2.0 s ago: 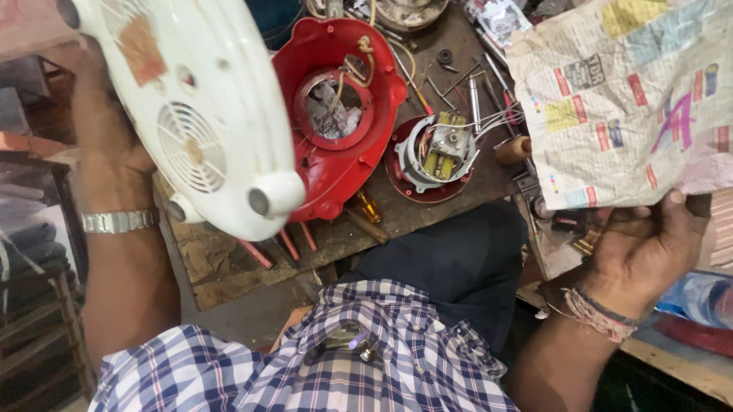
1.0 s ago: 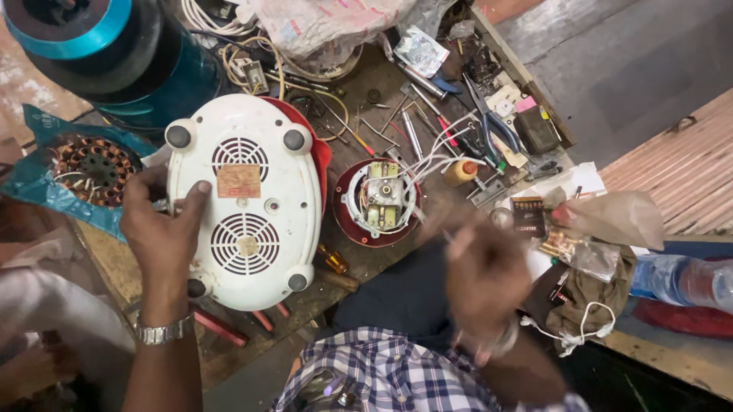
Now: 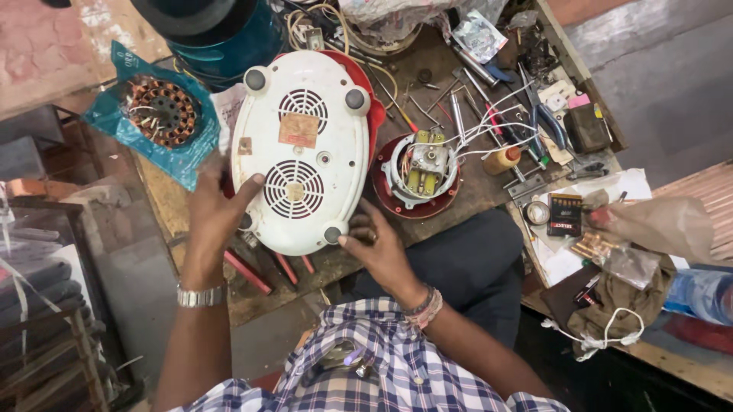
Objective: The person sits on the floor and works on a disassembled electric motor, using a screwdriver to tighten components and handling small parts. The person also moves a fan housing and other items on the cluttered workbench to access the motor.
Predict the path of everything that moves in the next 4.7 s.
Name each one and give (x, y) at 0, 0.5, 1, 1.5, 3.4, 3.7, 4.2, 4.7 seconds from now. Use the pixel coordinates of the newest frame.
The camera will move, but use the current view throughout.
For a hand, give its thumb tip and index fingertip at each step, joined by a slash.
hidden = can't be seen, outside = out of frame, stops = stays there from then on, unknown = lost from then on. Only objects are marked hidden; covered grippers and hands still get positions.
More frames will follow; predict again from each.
white vented oval base cover: (300, 153) (276, 152) (212, 166) (218, 176) (235, 173) stops
red plastic mixer housing: (364, 97) (351, 84) (276, 114) (286, 127) (266, 93) stops
round cream ceiling fan motor: (384, 41) (384, 41) (384, 41) (384, 41) (384, 41) (384, 41) (384, 41) outside
left hand: (259, 179)/(236, 159) (228, 206)/(213, 166) (182, 211)/(170, 177) (191, 211)/(157, 160) outside (377, 67)/(376, 66) (369, 7)/(349, 6) outside
right hand: (341, 242)/(357, 200) (320, 263)/(349, 192) (286, 265)/(290, 200) (406, 262)/(399, 228) (464, 218)/(467, 211) (466, 219)/(470, 212) (461, 212)/(465, 206) (455, 210)/(459, 205)

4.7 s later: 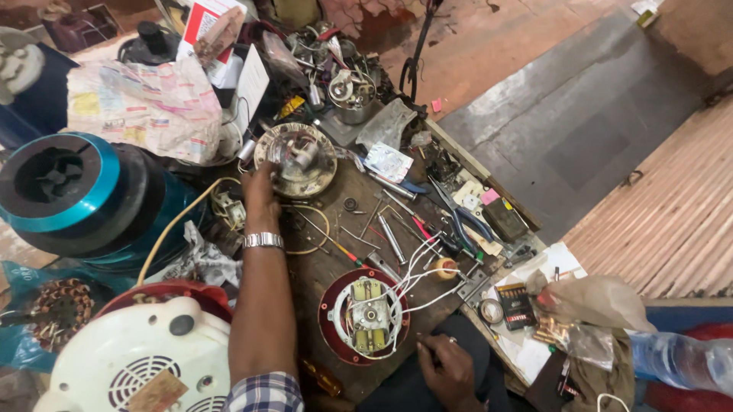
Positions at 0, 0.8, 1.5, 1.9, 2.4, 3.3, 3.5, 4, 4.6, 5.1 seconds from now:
round cream ceiling fan motor: (295, 159) (322, 169) (164, 150) (218, 142) (299, 178) (299, 172) stops
clear plastic bag: (387, 124) (387, 124) (387, 124) (387, 124) (387, 124) (387, 124) (387, 124) (387, 124) (387, 125) (455, 221)
left hand: (275, 156)/(267, 154) (320, 173)/(290, 156) (165, 208)/(109, 176) (210, 183)/(174, 166) (297, 184)/(266, 194) (350, 388)/(332, 363) (349, 388)/(340, 364) (348, 387)/(344, 368) (349, 375)/(344, 353) (350, 386)/(343, 364)
right hand: (419, 345)/(421, 339) (423, 346)/(423, 340) (423, 352)/(425, 345) (423, 350)/(425, 345) (424, 351)/(424, 345) (440, 352)/(441, 343) (487, 303)/(492, 294) (415, 193)/(414, 166) (399, 144)/(398, 132) (438, 196)/(442, 190)

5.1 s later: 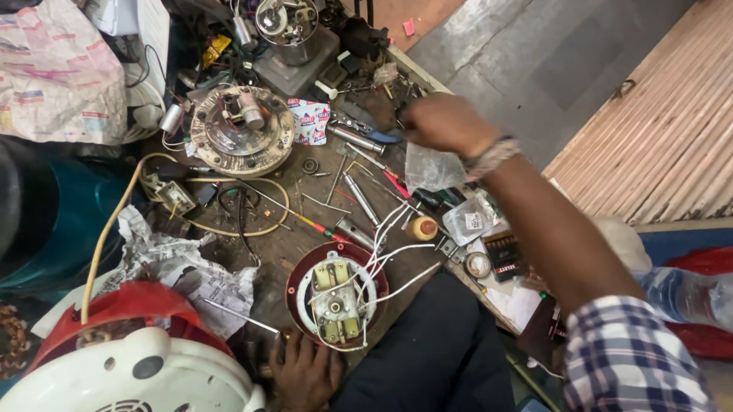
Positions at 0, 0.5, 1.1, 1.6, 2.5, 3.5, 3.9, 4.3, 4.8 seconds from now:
clear plastic bag: (433, 165) (452, 165) stops
red and white printed sachet: (308, 121) (308, 121) (308, 121) (308, 121) (308, 121) (308, 121) (308, 121) (326, 102) (402, 87)
blue-handled flat blade tool: (376, 134) (376, 134) (376, 134) (376, 134) (376, 134) (365, 155) (353, 118) (363, 125) (374, 132)
metal-barrelled soldering iron: (357, 140) (357, 140) (357, 140) (357, 140) (357, 140) (357, 140) (357, 140) (357, 140) (353, 164)
right hand: (410, 139)/(414, 131) (373, 170)/(358, 145) (366, 167)/(364, 155) (377, 144)/(362, 127) (403, 131)/(400, 124) (378, 166)/(381, 136) (366, 134)/(358, 116) (352, 121)/(338, 101) (379, 190)/(376, 167)

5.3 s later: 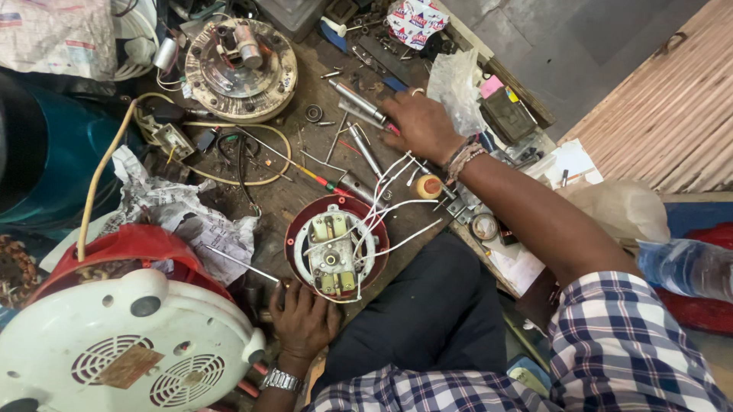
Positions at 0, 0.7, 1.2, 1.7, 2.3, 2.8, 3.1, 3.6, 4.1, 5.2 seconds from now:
red and white printed sachet: (417, 21) (409, 16) (405, 23) (394, 57) stops
metal-barrelled soldering iron: (360, 103) (368, 90) (368, 90) (368, 90) (368, 90) (364, 74) (374, 83) (372, 91) stops
black screwdriver with red tag: (393, 129) (404, 133) (404, 133) (404, 133) (400, 127) (403, 144) stops
right hand: (384, 138)/(387, 111) (426, 44)/(430, 40) (421, 25)/(437, 4) (420, 88)/(419, 71) (425, 157)/(417, 130) (398, 114)/(405, 94) (435, 117)/(440, 93) (485, 147)/(500, 136) (455, 165)/(461, 151) (483, 185)/(503, 165)

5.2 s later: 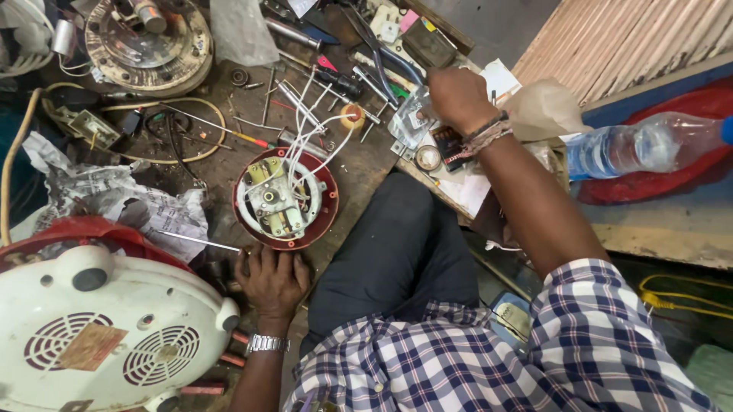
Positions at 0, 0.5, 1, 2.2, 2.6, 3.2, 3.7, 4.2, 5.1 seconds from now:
small silvery packet: (413, 118) (405, 74) (264, 97) stops
blue-handled long pliers: (384, 57) (384, 57) (379, 51) (332, 67) stops
small dark rectangular box: (428, 44) (428, 44) (428, 44) (420, 42) (450, 1) (423, 42) stops
right hand: (422, 113)/(436, 90) (434, 64)/(440, 59) (386, 91)/(397, 64) (425, 68)/(430, 40) (447, 15)/outside (430, 83)/(433, 80) (415, 97)/(420, 92) (342, 303)/(338, 276) (354, 255)/(355, 248)

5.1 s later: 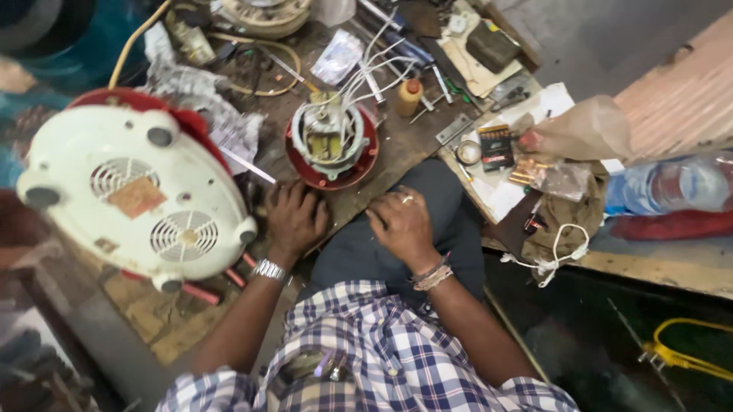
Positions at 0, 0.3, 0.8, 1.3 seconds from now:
left hand: (323, 204)/(315, 191) (324, 204)/(313, 190) (354, 161)/(278, 96) (356, 158)/(289, 94)

